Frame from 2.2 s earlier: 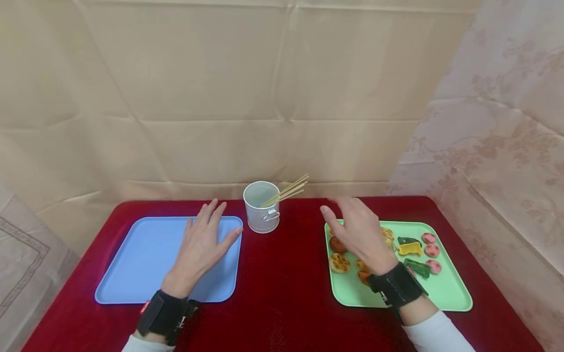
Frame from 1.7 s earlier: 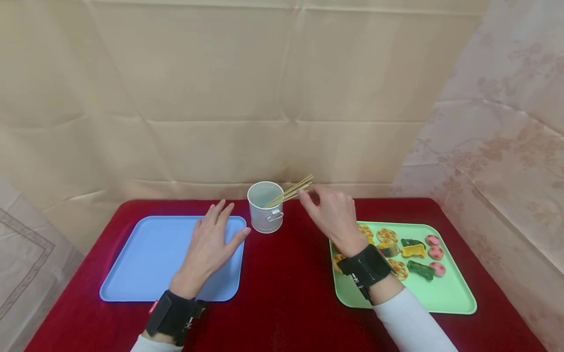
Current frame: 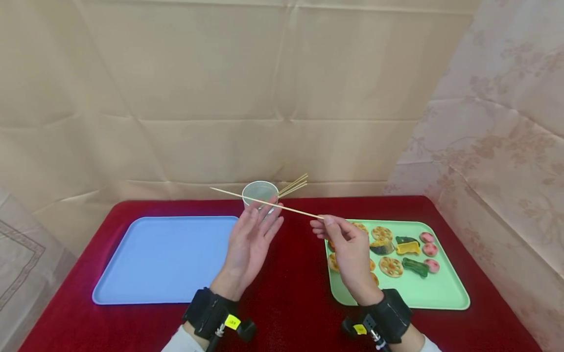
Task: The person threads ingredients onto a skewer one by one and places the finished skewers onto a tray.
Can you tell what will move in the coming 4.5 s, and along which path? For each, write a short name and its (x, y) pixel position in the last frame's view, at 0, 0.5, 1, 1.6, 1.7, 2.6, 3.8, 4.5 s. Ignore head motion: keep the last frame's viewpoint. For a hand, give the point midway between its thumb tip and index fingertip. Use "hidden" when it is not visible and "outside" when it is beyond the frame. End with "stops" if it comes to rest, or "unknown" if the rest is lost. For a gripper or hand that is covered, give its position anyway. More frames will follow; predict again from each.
bamboo skewer: (267, 202) (251, 215) (236, 210) (240, 205) (243, 205) (253, 222) (275, 234) (274, 236)
lotus root slice: (333, 262) (333, 262) (333, 262) (333, 262) (333, 262) (337, 261) (336, 211) (332, 214)
left hand: (261, 205) (268, 209) (255, 212) (247, 225) (246, 227) (245, 234) (262, 240) (261, 245)
right hand: (322, 217) (304, 229) (320, 228) (338, 253) (338, 255) (339, 259) (343, 209) (339, 212)

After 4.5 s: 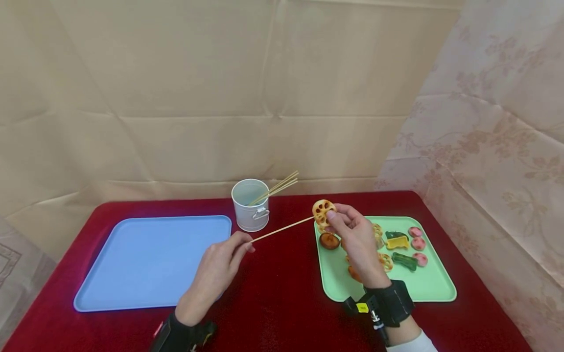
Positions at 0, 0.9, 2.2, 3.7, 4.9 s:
bamboo skewer: (265, 236) (269, 238) (287, 237) (277, 239) (272, 240)
lotus root slice: (323, 212) (314, 218) (294, 229) (275, 242) (270, 243)
left hand: (252, 245) (255, 247) (277, 250) (270, 255) (265, 255)
right hand: (330, 210) (321, 217) (299, 226) (331, 224) (332, 237)

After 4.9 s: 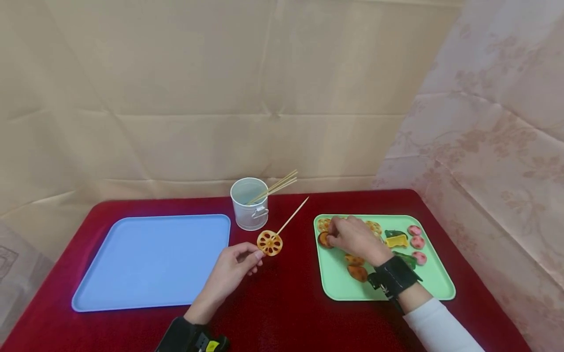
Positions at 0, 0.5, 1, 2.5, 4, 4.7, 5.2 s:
brown mushroom cap: (325, 240) (330, 229) (326, 218) (316, 203) (311, 210) (299, 220) (289, 228)
right hand: (331, 236) (331, 229) (328, 217) (321, 199) (316, 208) (303, 219) (294, 226)

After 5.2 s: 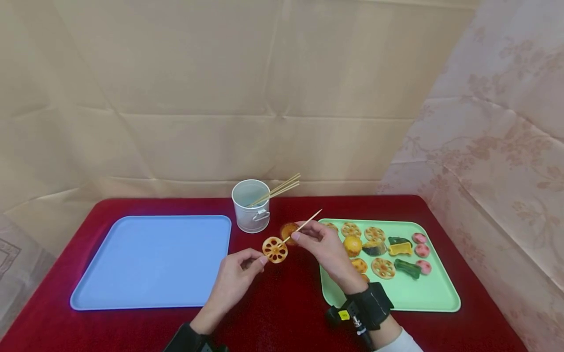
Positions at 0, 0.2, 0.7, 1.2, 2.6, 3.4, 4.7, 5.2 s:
lotus root slice: (330, 229) (330, 229) (330, 229) (330, 229) (327, 232) (325, 233) (327, 215) (331, 210)
right hand: (295, 230) (293, 231) (293, 231) (297, 228) (328, 231) (328, 231) (328, 209) (333, 203)

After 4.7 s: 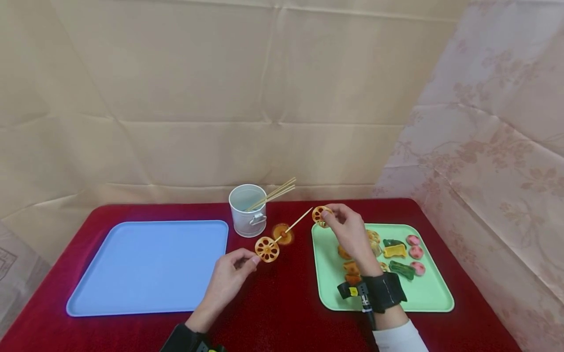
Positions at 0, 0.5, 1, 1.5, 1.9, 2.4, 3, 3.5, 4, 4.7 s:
bamboo skewer: (268, 247) (269, 250) (271, 251) (271, 251) (270, 251) (270, 250) (268, 251) (269, 253) (270, 254) (250, 256)
lotus root slice: (267, 249) (268, 252) (269, 253) (269, 253) (269, 253) (268, 253) (266, 254) (267, 254) (268, 255) (249, 258)
brown mushroom cap: (283, 234) (284, 236) (285, 238) (286, 238) (286, 239) (285, 238) (283, 240) (284, 241) (285, 242) (266, 243)
lotus root slice: (322, 216) (326, 211) (324, 209) (319, 212) (308, 220) (300, 226) (297, 227) (299, 229) (300, 230) (281, 229)
left hand: (260, 259) (260, 261) (262, 262) (262, 262) (261, 262) (261, 261) (258, 262) (258, 263) (260, 263) (240, 268)
right hand: (324, 211) (329, 205) (328, 204) (324, 207) (312, 215) (304, 223) (301, 225) (302, 228) (303, 228) (313, 224)

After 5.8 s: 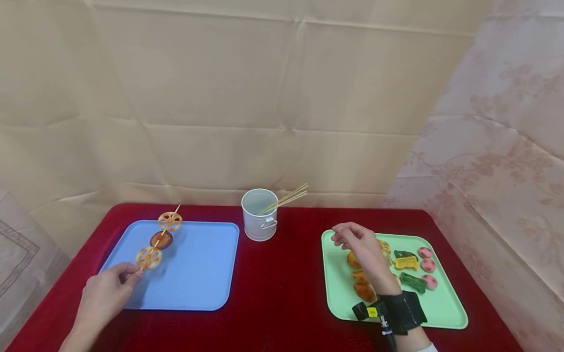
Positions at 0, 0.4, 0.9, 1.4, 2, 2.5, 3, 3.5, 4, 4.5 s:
bamboo skewer: (148, 257) (125, 260) (118, 262) stops
lotus root slice: (148, 258) (126, 261) (118, 263) stops
brown mushroom cap: (161, 240) (138, 245) (130, 247) stops
lotus root slice: (170, 221) (146, 227) (138, 230) stops
bamboo skewer: hidden hidden hidden hidden hidden hidden (275, 205) (276, 208) (304, 203) (305, 198)
left hand: (140, 273) (117, 278) (110, 282) (109, 280) (160, 236) (219, 220) (233, 222) (236, 225) (237, 223) (249, 223)
right hand: (336, 228) (334, 228) (334, 229) (334, 229) (333, 229) (321, 218) (303, 199) (314, 196) (353, 199) (357, 211)

